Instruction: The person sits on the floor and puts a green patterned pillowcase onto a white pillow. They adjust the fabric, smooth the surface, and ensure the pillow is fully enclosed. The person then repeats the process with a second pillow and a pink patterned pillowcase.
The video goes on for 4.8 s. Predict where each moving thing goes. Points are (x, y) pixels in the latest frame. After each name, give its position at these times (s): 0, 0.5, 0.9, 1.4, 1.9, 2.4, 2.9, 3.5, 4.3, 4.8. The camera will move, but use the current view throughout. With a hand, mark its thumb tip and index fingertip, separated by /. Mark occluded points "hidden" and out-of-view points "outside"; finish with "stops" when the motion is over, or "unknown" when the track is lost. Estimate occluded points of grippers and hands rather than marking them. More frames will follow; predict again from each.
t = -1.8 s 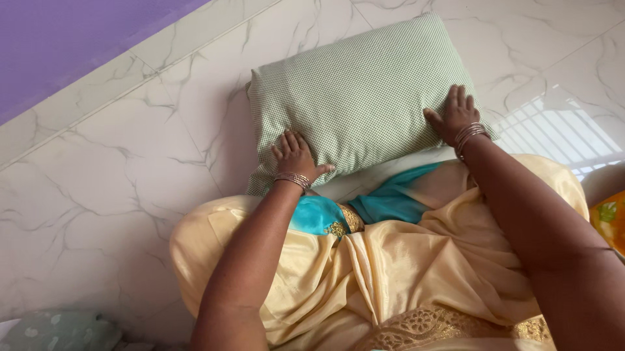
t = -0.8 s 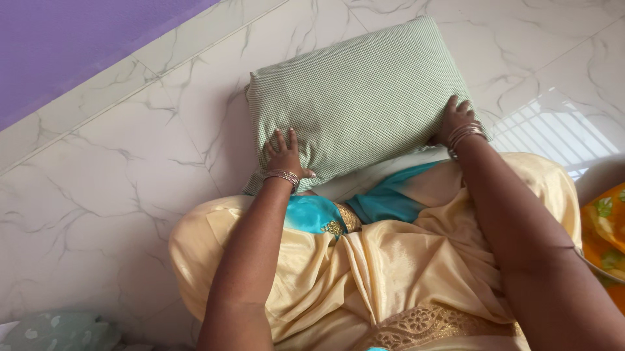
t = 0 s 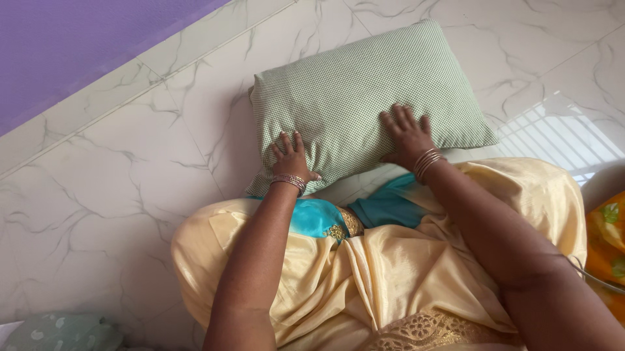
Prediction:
green checked pillow: (363, 105) (363, 105) (363, 105) (363, 105) (363, 105) (373, 102) (360, 93) (358, 88) (403, 58) (473, 41)
right hand: (380, 163)/(383, 112) (400, 131)/(433, 95) (361, 170)/(361, 130) (414, 112)/(446, 94) (364, 149)/(372, 118) (378, 134)/(389, 108) (389, 132)/(412, 110) (378, 143)/(399, 112) (426, 113)/(421, 98) (403, 107)/(425, 76)

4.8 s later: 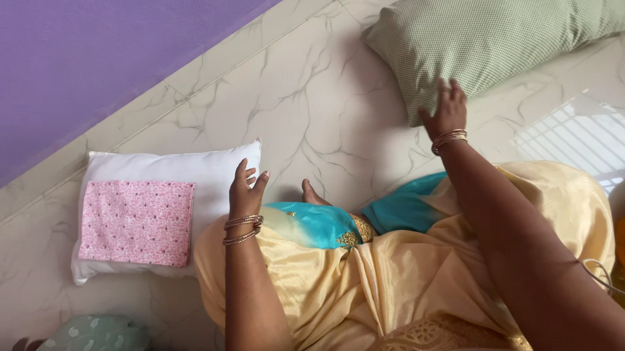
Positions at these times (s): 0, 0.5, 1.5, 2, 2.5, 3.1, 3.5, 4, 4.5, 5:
green checked pillow: (488, 41) (487, 51) (624, 122) outside stops
white pillow: (164, 212) (164, 212) (164, 212) (165, 207) (178, 175) (365, 130) (352, 123) stops
pink patterned pillowcase: (137, 222) (137, 222) (137, 222) (137, 222) (172, 163) (390, 126) (382, 120) (384, 135) (378, 134) (374, 133)
left hand: (268, 175)/(244, 160) (269, 176)/(248, 162) (219, 172)/(204, 160) (198, 265)/(197, 276) (190, 166)/(185, 173) (316, 167)/(302, 159) (324, 159)/(310, 165) (343, 170)/(346, 182) (341, 171)/(353, 180) (353, 183)/(352, 182)
right hand: (418, 109)/(441, 76) (483, 124)/(473, 98) (591, 199)/(588, 196) (463, 158)/(460, 137) (402, 194)/(399, 176) (408, 158)/(422, 138) (408, 156)/(417, 133) (379, 184)/(371, 172) (373, 196)/(369, 176) (368, 196)/(364, 186)

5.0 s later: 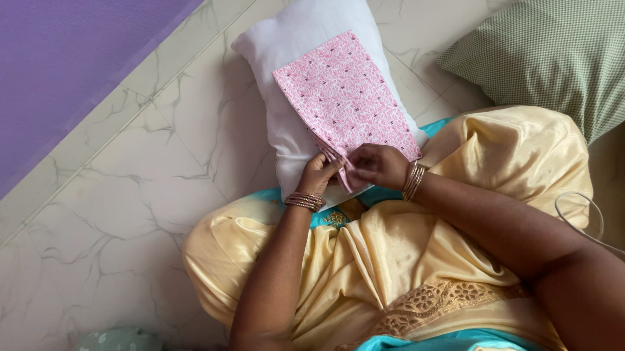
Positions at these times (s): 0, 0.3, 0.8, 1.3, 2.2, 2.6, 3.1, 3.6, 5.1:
pink patterned pillowcase: (345, 105) (341, 109) (329, 96) (332, 101) (331, 119) (333, 120) (332, 121) (326, 112) (316, 127)
left hand: (341, 161)/(341, 160) (321, 157)/(321, 155) (264, 147)/(239, 139) (252, 165)/(250, 140) (306, 186)/(300, 160) (303, 177)/(295, 174) (320, 181)/(301, 180) (300, 168)/(293, 166) (223, 155)/(222, 150)
right hand: (357, 172)/(352, 162) (402, 115)/(396, 116) (479, 78)/(490, 64) (427, 100)/(429, 91) (356, 171)/(348, 152) (352, 174)/(351, 171) (346, 182)/(340, 178) (373, 140)/(369, 138) (418, 117)/(424, 127)

